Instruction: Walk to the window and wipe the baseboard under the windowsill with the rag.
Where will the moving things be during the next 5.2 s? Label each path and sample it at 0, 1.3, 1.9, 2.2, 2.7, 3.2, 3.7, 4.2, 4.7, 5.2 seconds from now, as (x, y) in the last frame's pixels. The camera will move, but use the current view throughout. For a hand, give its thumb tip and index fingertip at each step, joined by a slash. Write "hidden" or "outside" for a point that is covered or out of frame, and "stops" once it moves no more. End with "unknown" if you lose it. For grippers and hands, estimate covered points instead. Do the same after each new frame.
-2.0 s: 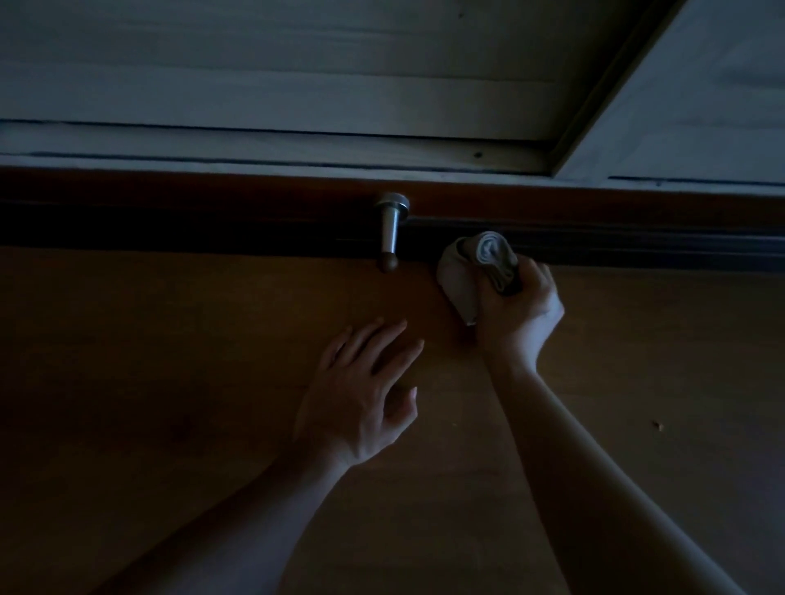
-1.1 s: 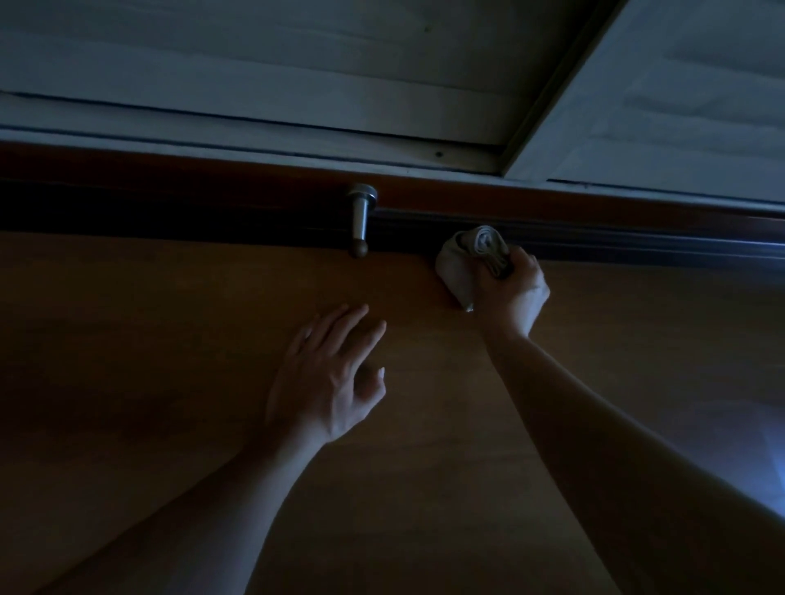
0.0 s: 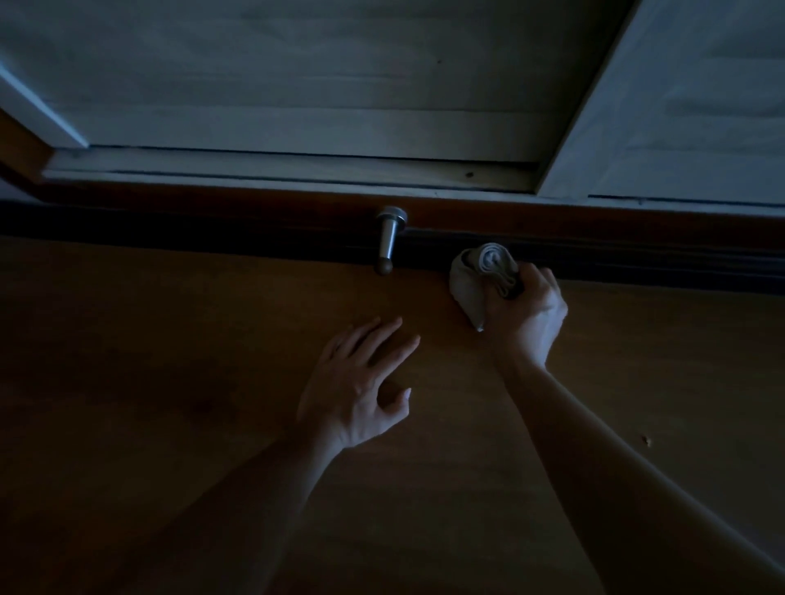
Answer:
rolled gray rag: (482, 278) (569, 285) (567, 285) (502, 280) (469, 277) (583, 287) (577, 286) (608, 289) (628, 288) (617, 286)
left hand: (405, 390)/(411, 336) (502, 386)/(478, 336) (494, 383)/(471, 336) (489, 383)/(469, 341) (488, 385)/(468, 342) (512, 382)/(490, 341) (523, 387)/(507, 344) (523, 387)/(507, 344) (522, 385)/(506, 344) (554, 385)/(536, 342)
right hand: (494, 280)/(506, 280) (588, 288)/(598, 292) (584, 288)/(593, 293) (518, 282)/(526, 282) (480, 274)/(492, 280) (601, 290)/(609, 293) (596, 289)/(601, 291) (629, 288)/(635, 286) (647, 297)/(656, 289) (636, 288)/(640, 287)

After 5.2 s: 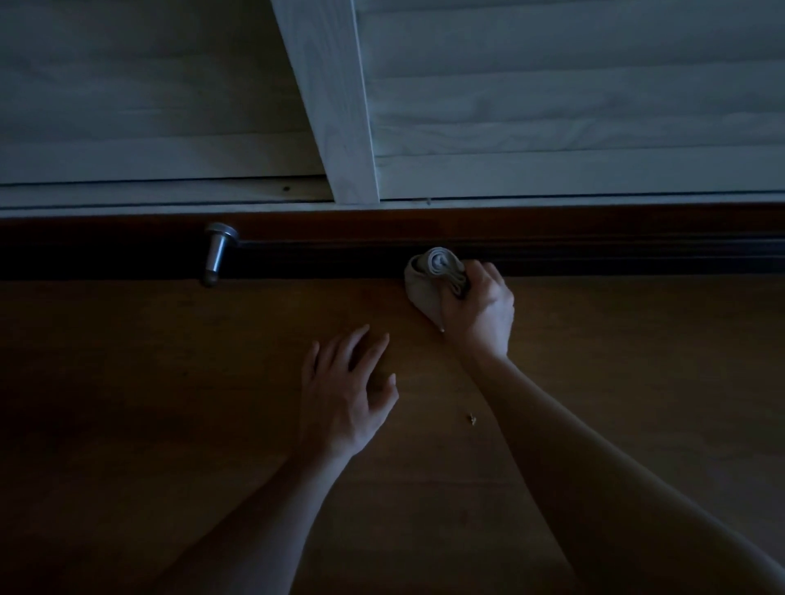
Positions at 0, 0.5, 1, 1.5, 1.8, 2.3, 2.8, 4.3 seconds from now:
rolled gray rag: (433, 280) (489, 279) (492, 280) (563, 280) (546, 281) (444, 280) (558, 278) (571, 279)
left hand: (390, 376)/(379, 337) (391, 375)/(379, 337) (390, 374)/(378, 337) (391, 374)/(379, 337) (390, 374)/(380, 338) (397, 370)/(377, 335) (515, 390)/(491, 342) (533, 380)/(502, 332)
right hand: (445, 280)/(456, 278) (502, 285)/(512, 277) (506, 281)/(515, 276) (578, 282)/(588, 276) (563, 285)/(570, 280) (456, 282)/(466, 276) (570, 280)/(580, 279) (589, 278)/(594, 277)

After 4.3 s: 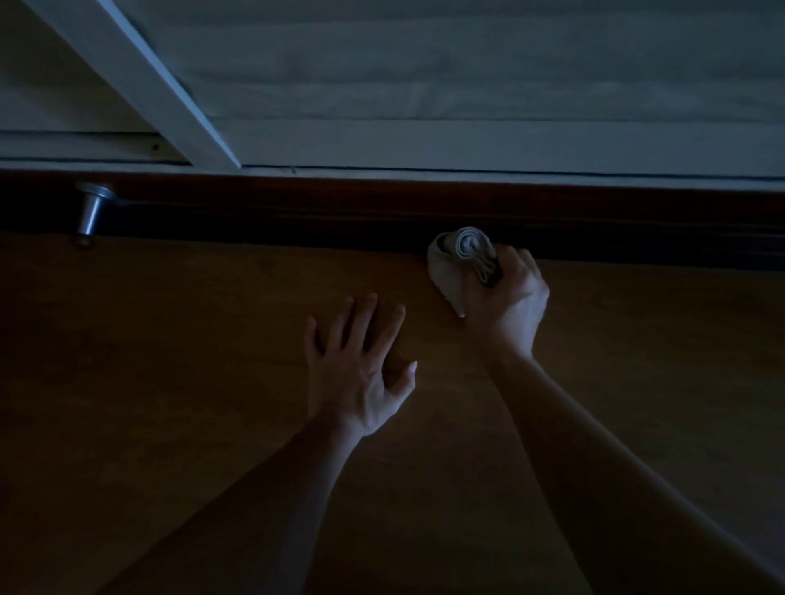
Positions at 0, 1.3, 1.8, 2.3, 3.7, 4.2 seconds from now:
rolled gray rag: (460, 263) (549, 265) (595, 269) (537, 266) (585, 268) (588, 270)
left hand: (413, 363)/(395, 311) (410, 363)/(397, 313) (409, 362)/(396, 312) (409, 363)/(397, 314) (411, 353)/(397, 310) (536, 378)/(519, 331)
right hand: (476, 263)/(487, 261) (568, 274)/(580, 265) (615, 274)/(626, 263) (553, 267)/(563, 267) (607, 274)/(615, 272) (611, 270)/(603, 266)

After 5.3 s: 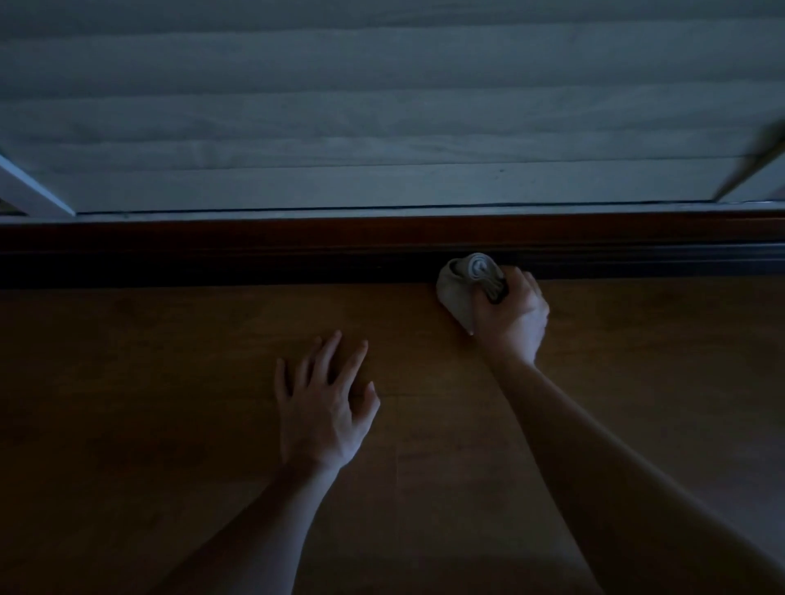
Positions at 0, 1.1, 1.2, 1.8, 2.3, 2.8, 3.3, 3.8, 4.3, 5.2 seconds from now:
rolled gray rag: (469, 286) (516, 285) (521, 285) (384, 288) (461, 286) (496, 284) (516, 284) (547, 283) (528, 285) (629, 283)
left hand: (370, 384)/(358, 346) (369, 382)/(357, 345) (369, 384)/(359, 346) (368, 386)/(357, 346) (369, 384)/(358, 345) (435, 381)/(421, 330) (451, 381)/(430, 331) (451, 382)/(431, 333) (454, 378)/(434, 330) (459, 374)/(439, 327)
right hand: (484, 288)/(492, 283) (532, 287)/(540, 283) (536, 286)/(542, 284) (391, 283)/(404, 283) (476, 289)/(486, 279) (513, 285)/(519, 279) (531, 288)/(539, 280) (561, 285)/(568, 279) (544, 287)/(548, 280) (649, 288)/(661, 281)

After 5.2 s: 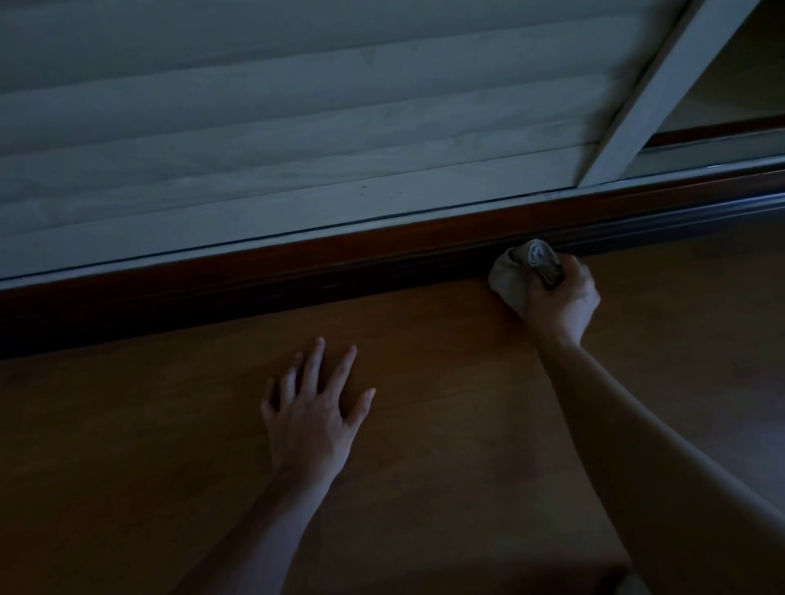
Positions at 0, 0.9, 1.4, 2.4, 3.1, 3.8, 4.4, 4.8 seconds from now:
rolled gray rag: (522, 272) (358, 299) (354, 301) (476, 281) (494, 277) (524, 271) (529, 271) (550, 267)
left hand: (370, 390)/(349, 345) (350, 405)/(342, 373) (348, 403)/(341, 365) (474, 371)/(451, 333) (472, 377)/(457, 335) stops
right hand: (539, 275)/(549, 267) (369, 300)/(379, 293) (364, 303)/(374, 298) (489, 282)/(500, 280) (506, 279)/(515, 273) (540, 274)/(548, 268) (542, 273)/(552, 270) (564, 268)/(572, 265)

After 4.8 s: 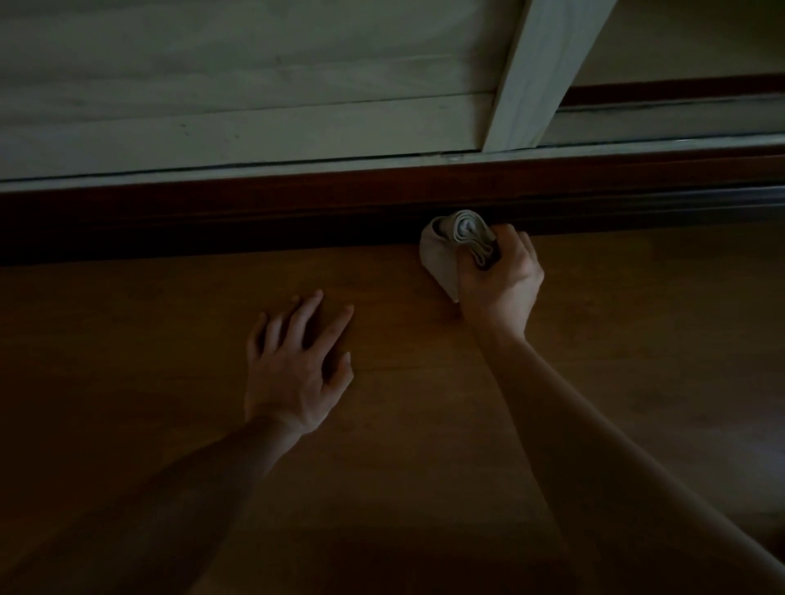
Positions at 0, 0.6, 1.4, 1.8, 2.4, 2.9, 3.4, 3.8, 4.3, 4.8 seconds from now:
rolled gray rag: (455, 247) (449, 247) (503, 245) (454, 248) (500, 246) (540, 242) (531, 244) (580, 240) (561, 242) (599, 239)
left hand: (345, 354)/(344, 309) (348, 350)/(341, 310) (407, 367)/(394, 308) (404, 368)/(392, 311) (470, 359)/(456, 303) (498, 361)/(488, 308) (503, 356)/(487, 308) (543, 339)/(517, 288) (570, 340)/(529, 288) (562, 344)/(527, 301)
right hand: (470, 250)/(482, 248) (461, 249)/(476, 242) (515, 247)/(533, 241) (467, 248)/(483, 246) (517, 249)/(533, 240) (559, 242)/(572, 235) (545, 242)/(558, 243) (596, 244)/(613, 239) (574, 243)/(588, 234) (612, 243)/(629, 234)

